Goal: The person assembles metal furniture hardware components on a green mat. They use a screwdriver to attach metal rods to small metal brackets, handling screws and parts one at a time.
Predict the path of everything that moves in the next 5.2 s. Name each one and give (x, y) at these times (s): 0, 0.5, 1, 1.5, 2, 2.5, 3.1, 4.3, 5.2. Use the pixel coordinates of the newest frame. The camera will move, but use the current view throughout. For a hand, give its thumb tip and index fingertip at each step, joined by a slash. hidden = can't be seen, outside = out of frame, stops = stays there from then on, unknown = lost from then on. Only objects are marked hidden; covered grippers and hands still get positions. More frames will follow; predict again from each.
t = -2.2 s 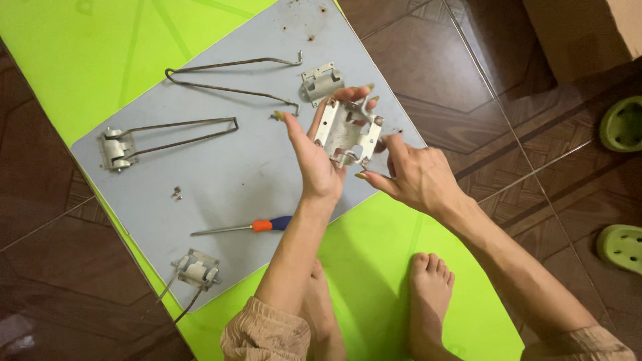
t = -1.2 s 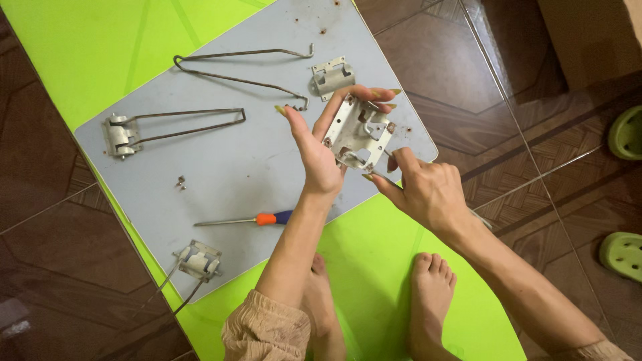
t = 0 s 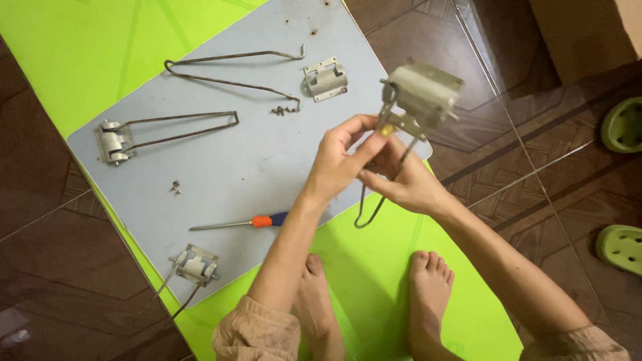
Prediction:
metal hinge bracket with wire leg: (413, 108) (418, 113) (385, 147) (383, 144) (382, 139) (387, 142) (389, 142) (388, 143) (381, 154)
left hand: (386, 135)/(393, 120) (401, 147)/(390, 122) (376, 165)/(375, 135) (368, 163)/(366, 126) (362, 162)/(363, 128) (377, 164)/(379, 124) (376, 162)/(378, 125) (366, 161)/(368, 125) (217, 159)/(211, 152)
right hand: (366, 177)/(365, 142) (373, 195)/(376, 150) (419, 132)/(416, 128) (384, 164)/(383, 146) (375, 167)/(377, 146) (410, 157)/(413, 125) (407, 167)/(411, 126) (411, 162)/(409, 128) (280, 238)/(272, 220)

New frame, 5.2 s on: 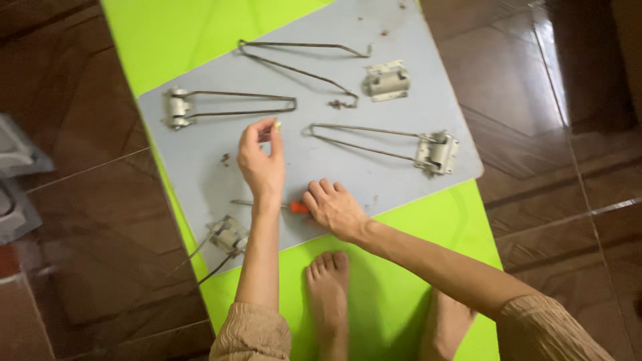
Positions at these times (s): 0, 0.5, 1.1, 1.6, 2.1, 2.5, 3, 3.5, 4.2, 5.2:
orange and blue screwdriver: (295, 207) (317, 179) (358, 168) (435, 185) (461, 191) (492, 183) (538, 148) (526, 139) (517, 121) (520, 128)
small metal screw: hidden hidden hidden (350, 117) (381, 133) (404, 125) hidden hidden hidden hidden
left hand: (273, 132)/(270, 125) (228, 166)/(216, 163) (247, 144)/(247, 137) (343, 123)/(351, 120) (371, 131)/(376, 130) (408, 138)/(421, 139) (447, 174)/(448, 131) stops
right hand: (316, 220)/(311, 201) (331, 188)/(335, 174) (371, 181)/(378, 163) (441, 204)/(455, 188) (470, 208)/(484, 193) (516, 208)/(538, 194) (560, 143)/(591, 136) (541, 135)/(573, 127) (551, 101)/(583, 97) (529, 132)/(557, 113)

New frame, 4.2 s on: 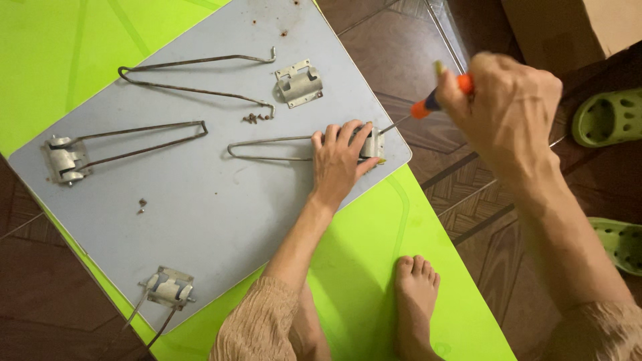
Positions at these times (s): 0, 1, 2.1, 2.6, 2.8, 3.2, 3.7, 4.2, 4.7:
orange and blue screwdriver: (419, 109) (423, 116) (411, 110) (411, 117) (406, 124) (397, 120) (415, 120) (405, 124) (404, 113)
left hand: (378, 163)/(369, 126) (377, 163)/(369, 127) (377, 162)/(369, 126) (374, 166)/(365, 131) (369, 169)/(362, 131) (367, 174)/(366, 132) (368, 170)/(366, 128) stops
right hand: (446, 84)/(471, 76) (433, 117)/(453, 95) (427, 105)/(421, 62) (415, 100)/(428, 80) (427, 128)/(421, 106) (403, 103)/(437, 91) (426, 104)/(470, 113) (419, 128)/(422, 103) (405, 113)/(412, 94)

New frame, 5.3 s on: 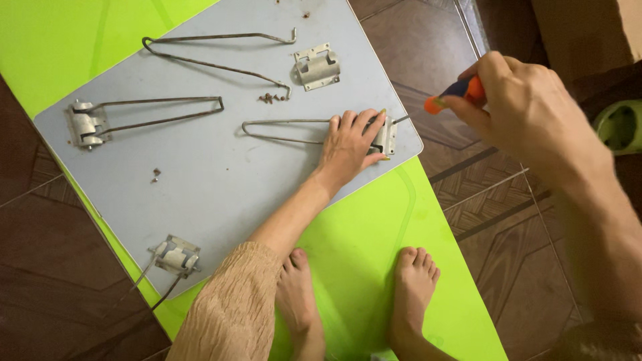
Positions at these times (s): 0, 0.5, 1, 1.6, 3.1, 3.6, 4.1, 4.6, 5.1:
metal hinge bracket with wire leg: (381, 137) (378, 137) (378, 137) (368, 136) (368, 144) (368, 144) (368, 144) (368, 144) (376, 137)
orange and blue screwdriver: (432, 105) (417, 116) (423, 111) (460, 55) (364, 124) (369, 127) (367, 127) (395, 122) (455, 145)
small metal screw: (154, 179) (154, 179) (154, 179) (154, 179) (231, 121) (243, 122) (250, 121) (268, 105) (390, 154)
left hand: (382, 158)/(383, 116) (381, 158)/(380, 115) (382, 158)/(381, 114) (381, 158)/(370, 118) (223, 127)/(229, 116) (238, 125)/(238, 113) (249, 125)/(245, 112) (269, 121)/(274, 106) (367, 151)/(368, 116)
right hand: (453, 103)/(489, 94) (425, 110)/(459, 108) (453, 91)/(470, 107) (543, 49)/(538, 53) (429, 112)/(404, 120) (431, 116)/(408, 124) (422, 125)/(415, 119) (458, 126)/(448, 121) (500, 126)/(509, 133)

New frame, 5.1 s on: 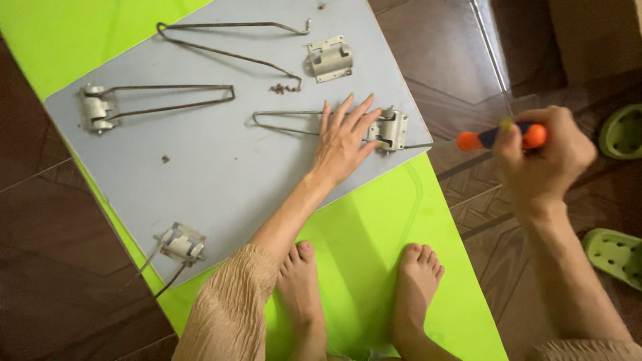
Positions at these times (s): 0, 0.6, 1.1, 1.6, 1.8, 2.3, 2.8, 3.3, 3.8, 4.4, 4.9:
orange and blue screwdriver: (466, 140) (461, 136) (450, 137) (443, 142) (442, 129) (455, 130) (439, 137) stops
right hand: (513, 122)/(523, 130) (500, 119)/(511, 125) (462, 129)/(481, 109) (468, 147)/(508, 147) (439, 119)/(451, 102) (494, 107)/(523, 124) (460, 143)/(470, 127) (454, 135)/(460, 106) (448, 117)/(477, 115) (460, 145)/(470, 120) (436, 141)/(461, 122)

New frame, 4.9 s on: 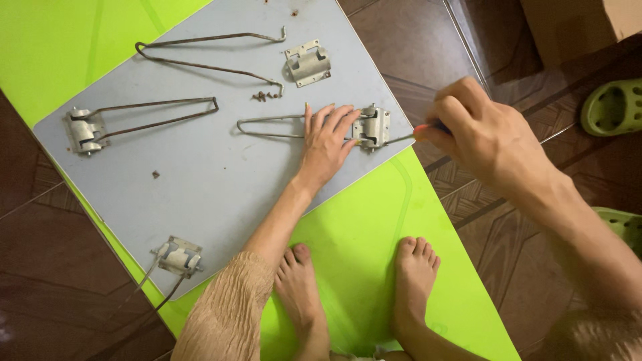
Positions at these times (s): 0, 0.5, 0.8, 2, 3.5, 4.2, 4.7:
orange and blue screwdriver: (420, 132) (422, 132) (425, 125) (427, 129) (437, 129) (430, 130) (427, 129)
left hand: (354, 143)/(358, 112) (355, 145)/(358, 113) (355, 143)/(359, 112) (356, 145)/(359, 114) (359, 145)/(361, 112) (357, 145)/(360, 113) (310, 143)/(304, 106)
right hand: (416, 135)/(438, 115) (443, 128)/(481, 119) (432, 130)/(433, 110) (447, 123)/(479, 119) (463, 122)/(506, 125) (450, 130)/(490, 130) (460, 136)/(455, 111)

